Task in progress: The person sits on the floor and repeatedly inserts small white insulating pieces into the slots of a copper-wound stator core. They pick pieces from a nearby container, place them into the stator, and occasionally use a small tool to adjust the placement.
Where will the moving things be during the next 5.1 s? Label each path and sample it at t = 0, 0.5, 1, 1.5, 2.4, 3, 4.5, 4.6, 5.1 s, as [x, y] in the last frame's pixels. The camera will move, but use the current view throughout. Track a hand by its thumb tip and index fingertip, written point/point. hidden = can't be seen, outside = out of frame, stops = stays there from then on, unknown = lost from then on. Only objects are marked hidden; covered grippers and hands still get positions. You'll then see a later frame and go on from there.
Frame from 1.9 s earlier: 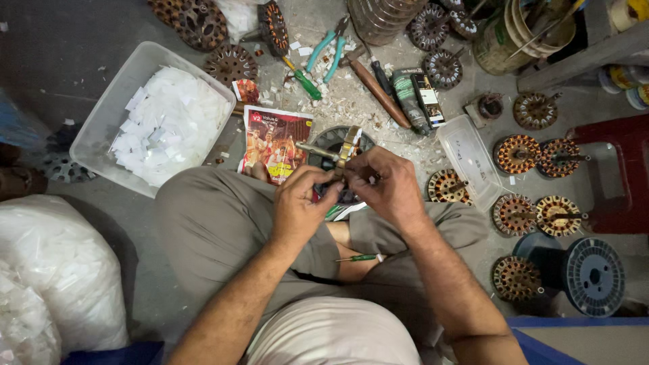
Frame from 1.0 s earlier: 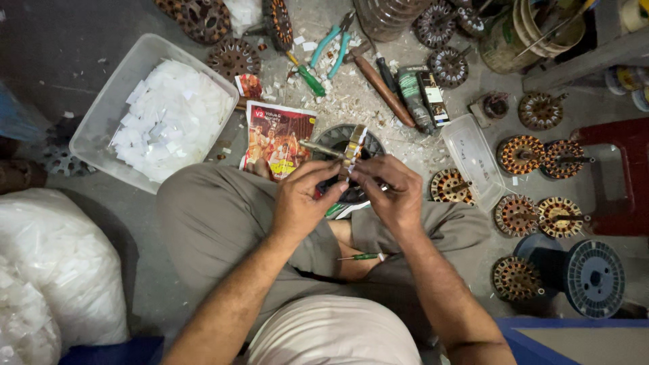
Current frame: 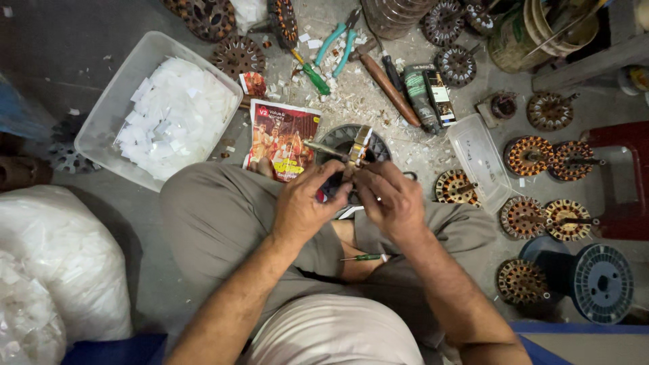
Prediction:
small white insulating piece: hidden hidden hidden [354, 229] [354, 236] [352, 169] stops
left hand: [348, 188]/[341, 165] [341, 186]/[335, 164] [348, 229]/[335, 181] [348, 236]/[346, 228] [346, 232]/[344, 228] [345, 180]/[338, 167] [343, 174]/[341, 161] stops
right hand: [362, 184]/[358, 171] [355, 186]/[352, 172] [339, 256]/[342, 239] [368, 243]/[364, 230] [361, 248]/[361, 229] [362, 178]/[364, 165] [361, 174]/[361, 165] stops

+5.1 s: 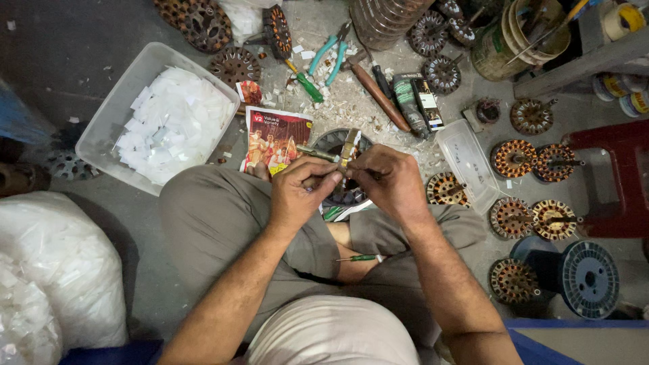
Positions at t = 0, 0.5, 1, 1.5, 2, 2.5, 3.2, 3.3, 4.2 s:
bunch of small white insulating pieces: hidden hidden hidden hidden [273, 170] [339, 215] [330, 247] [327, 247] [308, 226]
left hand: [338, 175]/[336, 165] [337, 179]/[331, 166] [187, 110]/[181, 97] [193, 133]/[184, 125] [267, 175]/[268, 165] [334, 221]/[337, 212] [337, 232]/[345, 234] [336, 234]/[340, 232] [334, 226]/[333, 225]
right hand: [354, 173]/[355, 169] [352, 179]/[350, 168] [377, 206]/[378, 196] [375, 216]/[375, 203] [363, 218]/[364, 201] [351, 230]/[351, 217] [361, 243]/[355, 232] [360, 245]/[357, 230] [352, 238]/[351, 223]

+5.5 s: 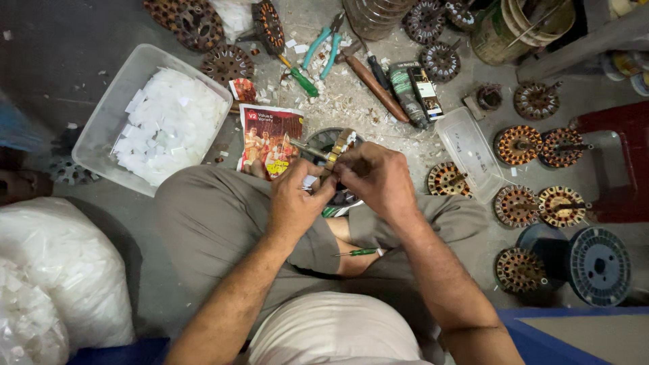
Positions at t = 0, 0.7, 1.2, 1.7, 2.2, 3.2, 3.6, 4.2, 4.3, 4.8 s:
bunch of small white insulating pieces: [309, 182] [308, 184] [307, 183] [313, 180] [309, 183] [327, 224] [314, 228] [305, 208] [304, 206] [301, 198]
small white insulating piece: hidden hidden hidden hidden hidden [331, 211] [343, 218] [347, 194] [345, 182] [343, 174]
left hand: [333, 179]/[318, 174] [337, 182]/[329, 165] [339, 180]/[330, 162] [342, 177]/[328, 153] [340, 177]/[326, 156] [310, 197]/[335, 191] [339, 226]/[337, 220] [333, 195]/[327, 187] [334, 194]/[316, 178] [334, 180]/[322, 175]
right hand: [342, 171]/[346, 160] [346, 173]/[349, 165] [346, 171]/[346, 162] [346, 165]/[344, 155] [346, 166]/[344, 160] [343, 216]/[346, 207] [353, 227]/[356, 220] [353, 205]/[355, 190] [351, 191]/[354, 179] [345, 176]/[343, 162]

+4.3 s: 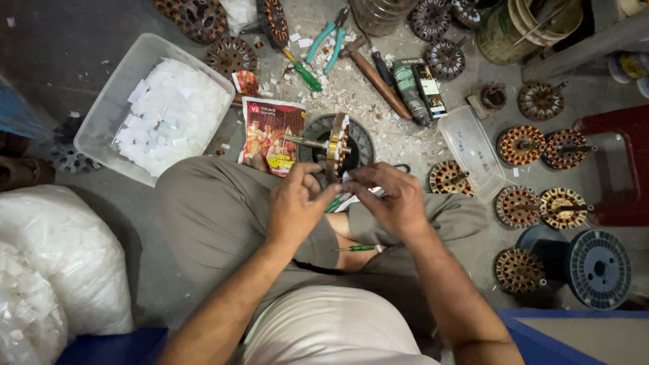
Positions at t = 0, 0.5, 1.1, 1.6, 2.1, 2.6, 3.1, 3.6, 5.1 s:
bunch of small white insulating pieces: [304, 200] [301, 192] [297, 180] [297, 180] [304, 191] [311, 202] [319, 215] hidden hidden
small white insulating piece: [346, 177] [344, 169] [342, 159] hidden hidden hidden hidden hidden hidden
small white insulating piece: hidden hidden hidden hidden hidden hidden hidden [341, 211] [341, 197]
left hand: [334, 189]/[317, 173] [335, 175]/[323, 169] [336, 175]/[324, 154] [335, 176]/[323, 159] [336, 176]/[323, 157] [330, 174]/[321, 157] [301, 187]/[321, 165] [336, 204]/[339, 211] [335, 198]/[326, 188]
right hand: [351, 186]/[355, 174] [346, 171]/[344, 157] [352, 166]/[350, 156] [343, 165]/[343, 156] [347, 165]/[345, 154] [341, 173]/[340, 159] [330, 217]/[334, 203] [354, 219]/[357, 212] [350, 205]/[352, 191]

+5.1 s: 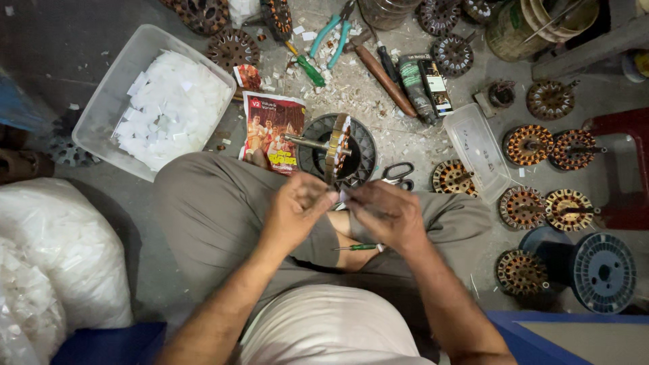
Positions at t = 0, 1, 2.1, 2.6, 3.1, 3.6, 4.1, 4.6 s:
small white insulating piece: [343, 196] hidden [335, 160] hidden hidden hidden hidden hidden
left hand: [336, 196]/[327, 186] [331, 178]/[321, 163] [335, 177]/[323, 160] [335, 179]/[320, 159] [333, 182]/[320, 160] [295, 188]/[318, 165] [299, 188]/[332, 181] [336, 219]/[339, 212]
right hand: [351, 204]/[353, 190] [341, 168]/[340, 155] [343, 165]/[342, 156] [344, 164]/[341, 156] [345, 171]/[338, 160] [328, 227]/[329, 202] [337, 230]/[338, 212] [356, 223]/[355, 214]

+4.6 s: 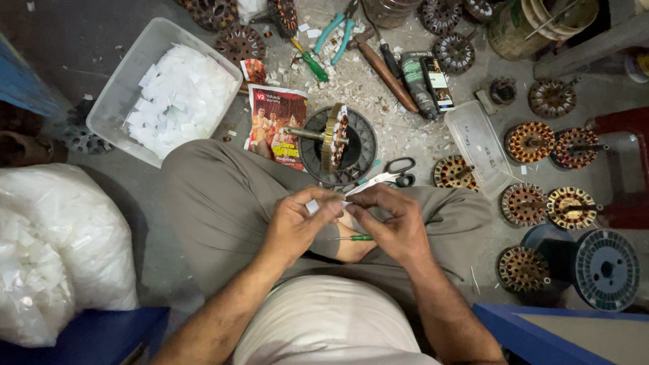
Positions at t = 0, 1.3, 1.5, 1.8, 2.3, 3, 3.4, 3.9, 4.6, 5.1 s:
copper-wound stator core with shaft: [335, 138] [335, 138] [336, 134] [335, 133] [362, 133] [338, 137] [353, 136] [347, 122] [333, 137] [331, 137]
small white insulating piece: [346, 204] [344, 173] [335, 162] [346, 149] [363, 128] [385, 103] [379, 94] [367, 93] [348, 155] [336, 197]
left hand: [337, 208]/[340, 201] [334, 182]/[313, 165] [333, 175]/[319, 165] [325, 174]/[315, 161] [347, 166]/[336, 151] [330, 166]/[315, 159] [345, 176]/[336, 168] [347, 145]/[336, 137] [326, 171]/[308, 159] [336, 201]/[333, 196]
right hand: [356, 211]/[356, 202] [351, 181]/[352, 165] [340, 168]/[341, 153] [338, 168]/[335, 155] [357, 159]/[363, 151] [383, 112]/[388, 102] [377, 103]/[382, 88] [365, 98]/[369, 84] [352, 165]/[354, 152] [344, 202]/[346, 199]

